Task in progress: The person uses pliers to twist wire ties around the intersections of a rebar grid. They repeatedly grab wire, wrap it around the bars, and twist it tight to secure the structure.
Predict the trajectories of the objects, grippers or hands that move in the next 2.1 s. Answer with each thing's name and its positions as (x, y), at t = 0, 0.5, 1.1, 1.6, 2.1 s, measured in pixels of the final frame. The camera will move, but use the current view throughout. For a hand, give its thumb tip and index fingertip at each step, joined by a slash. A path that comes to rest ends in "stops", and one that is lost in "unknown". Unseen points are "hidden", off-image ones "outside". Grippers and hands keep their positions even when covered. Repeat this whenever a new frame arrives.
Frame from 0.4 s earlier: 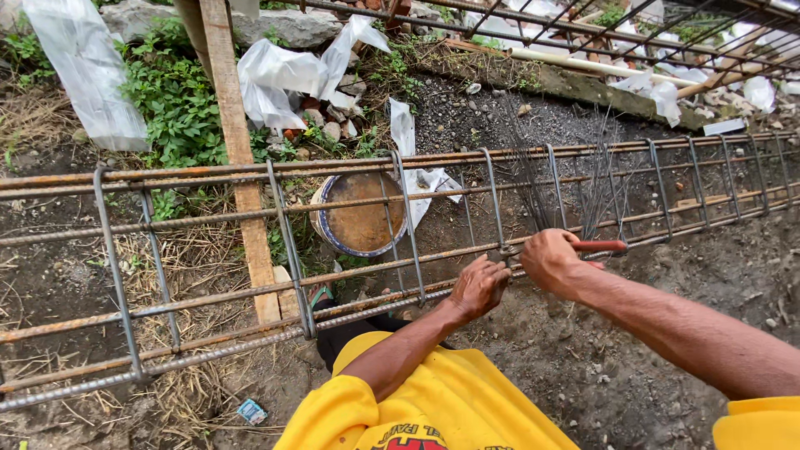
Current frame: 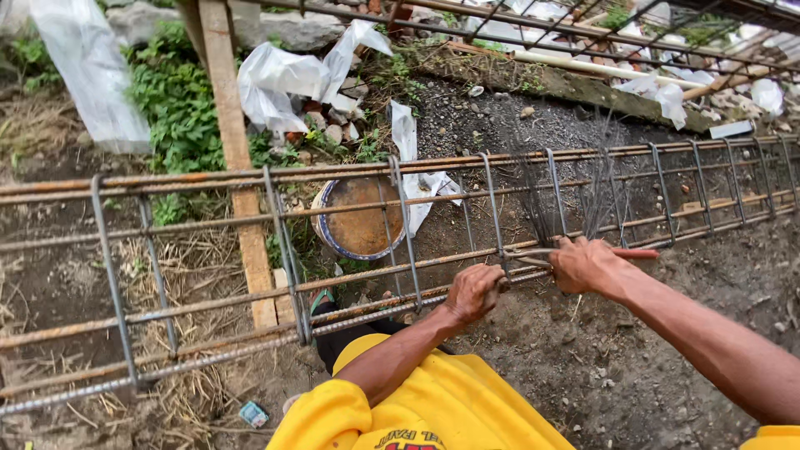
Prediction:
red-handled pliers: (578, 256) (562, 256) (555, 249) (559, 256) (574, 252)
left hand: (499, 282)/(501, 279) (491, 250)/(495, 255) (497, 240)/(500, 247) (553, 265)/(548, 248) (558, 268)/(553, 247)
right hand: (568, 273)/(568, 271) (564, 268)/(559, 249) (547, 262)/(554, 258) (554, 271)/(562, 275) (610, 254)/(587, 237)

